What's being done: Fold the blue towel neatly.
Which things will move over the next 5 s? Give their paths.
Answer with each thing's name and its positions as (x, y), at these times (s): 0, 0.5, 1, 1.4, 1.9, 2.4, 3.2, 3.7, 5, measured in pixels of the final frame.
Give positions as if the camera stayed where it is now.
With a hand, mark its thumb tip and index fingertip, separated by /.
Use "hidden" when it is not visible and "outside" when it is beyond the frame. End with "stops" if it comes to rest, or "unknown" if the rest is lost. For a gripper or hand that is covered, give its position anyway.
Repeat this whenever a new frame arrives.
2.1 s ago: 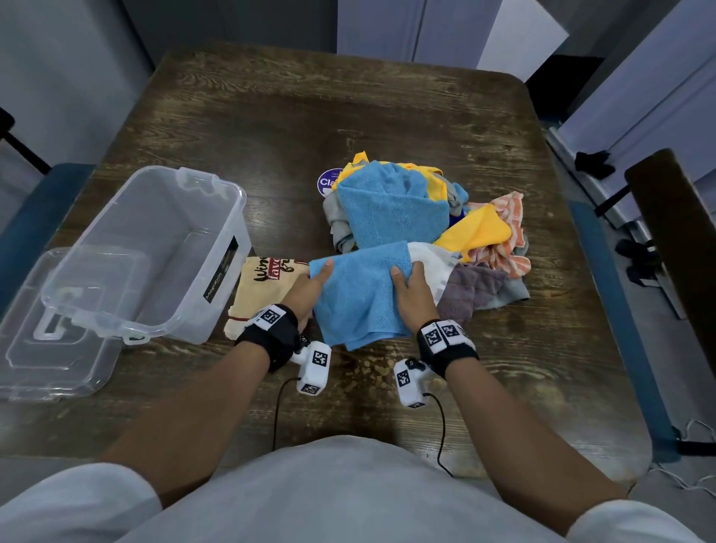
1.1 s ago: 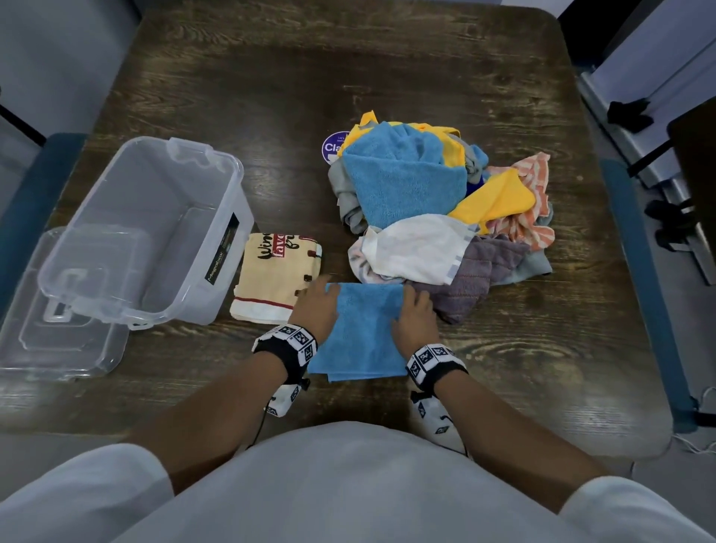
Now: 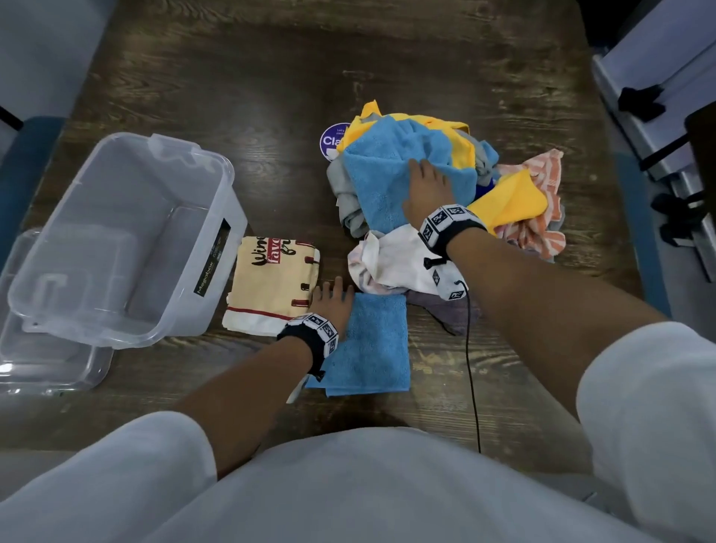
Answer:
blue towel: (388, 188) (388, 183) (414, 184) (405, 288) (382, 376) (376, 340) (395, 291) (383, 320) (375, 317)
left hand: (344, 336)/(346, 283) (346, 332)/(347, 279) (374, 256)/(358, 227) (345, 248)/(356, 250) (369, 309)/(361, 323) (378, 229)/(372, 225) (285, 169)/(283, 155) (256, 133)/(255, 150) (292, 215)/(278, 232)
right hand: (410, 198)/(415, 161) (408, 180)/(410, 166) (450, 99)/(458, 96) (445, 217)/(456, 210) (376, 336)/(378, 303) (429, 296)/(423, 281) (538, 199)/(525, 196) (547, 189)/(524, 193) (472, 268)/(463, 259)

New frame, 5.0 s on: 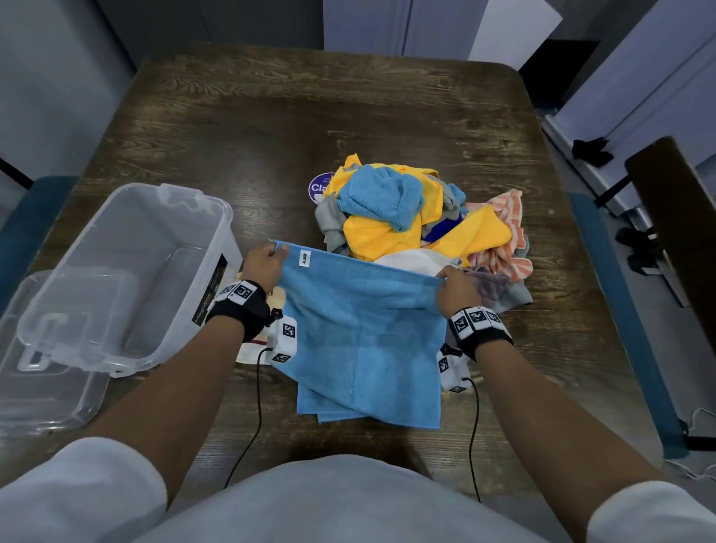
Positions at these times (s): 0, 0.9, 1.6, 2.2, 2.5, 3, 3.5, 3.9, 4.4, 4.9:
blue towel: (360, 334) (370, 363) (370, 368) (368, 263) (383, 244) (386, 260) (369, 283) (367, 300) (379, 289) (378, 289)
left hand: (284, 248)/(272, 262) (380, 288)/(378, 291) (383, 298)/(380, 295) (335, 176)/(340, 177) (313, 170)/(320, 168) (340, 198)/(340, 206) (351, 247)/(356, 245) (330, 247)/(307, 247) (336, 277)/(335, 265) (336, 265)/(335, 261)
right hand: (448, 289)/(439, 282) (396, 291)/(390, 285) (395, 300)/(395, 278) (409, 245)/(416, 243) (424, 213)/(426, 193) (444, 192)/(432, 178) (395, 279)/(389, 254) (405, 278)/(419, 252) (419, 264)/(415, 255) (427, 257)/(427, 256)

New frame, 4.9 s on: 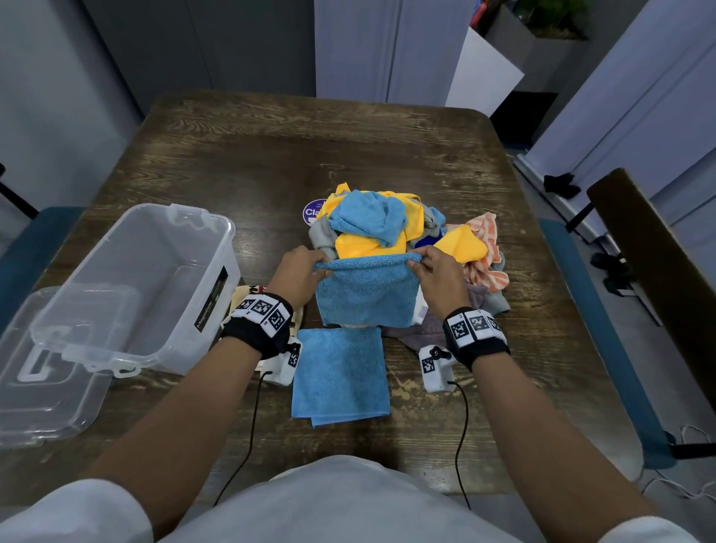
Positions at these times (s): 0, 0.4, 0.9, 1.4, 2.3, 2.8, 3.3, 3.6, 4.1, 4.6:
blue towel: (367, 290) (366, 279) (347, 363) (349, 367) (343, 372) stops
left hand: (329, 269)/(328, 267) (327, 251)/(323, 256) (310, 323)/(304, 327) (310, 326)/(305, 331) (321, 360)/(298, 340) (321, 379)/(299, 354) (317, 373)/(311, 330) (335, 398)/(326, 332) (333, 368)/(326, 330) (337, 365)/(325, 311)
right hand: (409, 260)/(409, 260) (417, 256)/(412, 258) (386, 320)/(385, 324) (380, 326)/(388, 335) (377, 360)/(392, 357) (382, 370)/(388, 372) (359, 366)/(357, 337) (348, 376)/(357, 339) (349, 347)/(353, 335) (369, 244)/(374, 230)

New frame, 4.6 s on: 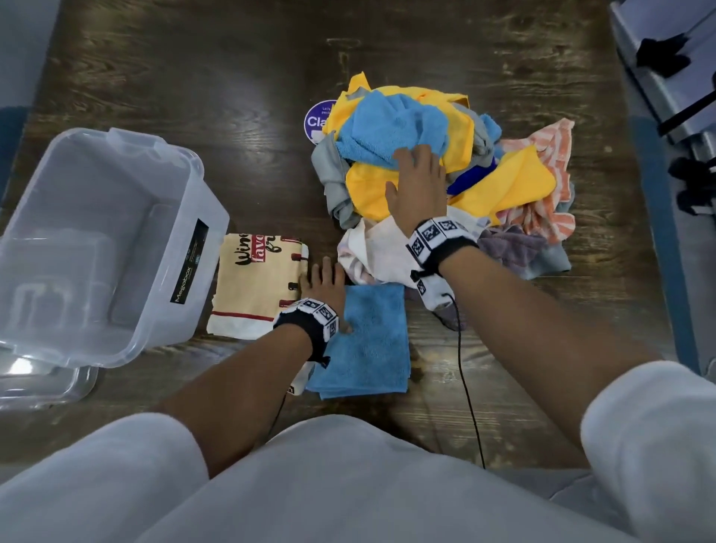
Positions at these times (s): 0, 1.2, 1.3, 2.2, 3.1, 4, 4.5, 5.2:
blue towel: (389, 128) (398, 178) (388, 198) (357, 287) (346, 212) (373, 257) (370, 271) (357, 229)
left hand: (348, 331)/(334, 265) (345, 162)/(328, 127) (379, 158)/(364, 106) (380, 226)/(360, 226) (223, 60)/(243, 97) (387, 203)/(380, 213) (396, 217)/(382, 196) (322, 130)/(314, 142)
right hand: (392, 184)/(400, 161) (457, 109)/(460, 120) (452, 136)/(457, 147) (392, 250)/(386, 230) (485, 204)/(481, 199) (442, 245)/(453, 180) (420, 271)/(385, 225) (445, 253)/(422, 250)

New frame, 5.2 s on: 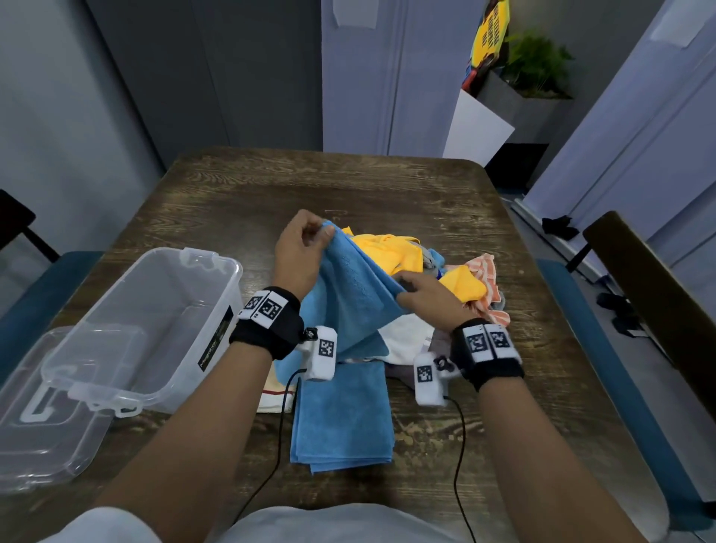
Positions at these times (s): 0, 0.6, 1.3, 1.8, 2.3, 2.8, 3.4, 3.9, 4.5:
blue towel: (347, 293) (349, 272) (364, 307) (342, 291) (322, 285) (330, 293) (355, 319) (365, 360) (367, 324)
left hand: (331, 228)/(327, 232) (288, 194)/(284, 200) (372, 243)/(366, 240) (322, 185)/(311, 214) (264, 167)/(260, 196) (277, 184)/(275, 212) (337, 276)/(326, 290) (377, 327)/(377, 327) (351, 290)/(367, 291)
right hand: (401, 299)/(386, 295) (402, 243)/(386, 239) (380, 252)/(359, 248) (368, 304)/(359, 301) (384, 334)/(385, 342) (395, 352)/(400, 358) (385, 340)/(380, 340) (386, 330)/(369, 330) (403, 313)/(408, 294)

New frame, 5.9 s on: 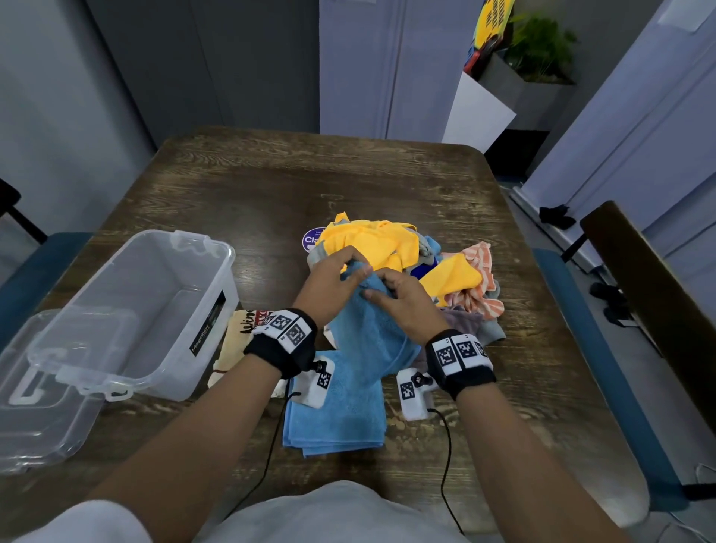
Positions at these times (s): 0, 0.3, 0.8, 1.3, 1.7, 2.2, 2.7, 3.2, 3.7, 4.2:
blue towel: (371, 327) (359, 302) (359, 291) (366, 320) (346, 369) (340, 399) (339, 394) (338, 399) stops
left hand: (369, 266)/(367, 270) (339, 241)/(338, 251) (312, 234)/(311, 245) (335, 298)/(337, 308) (308, 334)/(301, 337) (305, 363)/(296, 365) (304, 356)/(293, 354) (316, 365)/(292, 357) (337, 411)/(316, 357) (341, 418)/(319, 354)
right hand: (365, 288)/(362, 285) (373, 298)/(371, 298) (402, 276)/(390, 269) (406, 276)/(401, 274) (385, 332)/(384, 334) (374, 364)/(379, 375) (373, 370)/(378, 382) (371, 377)/(377, 387) (348, 389)/(348, 358) (340, 393)/(348, 361)

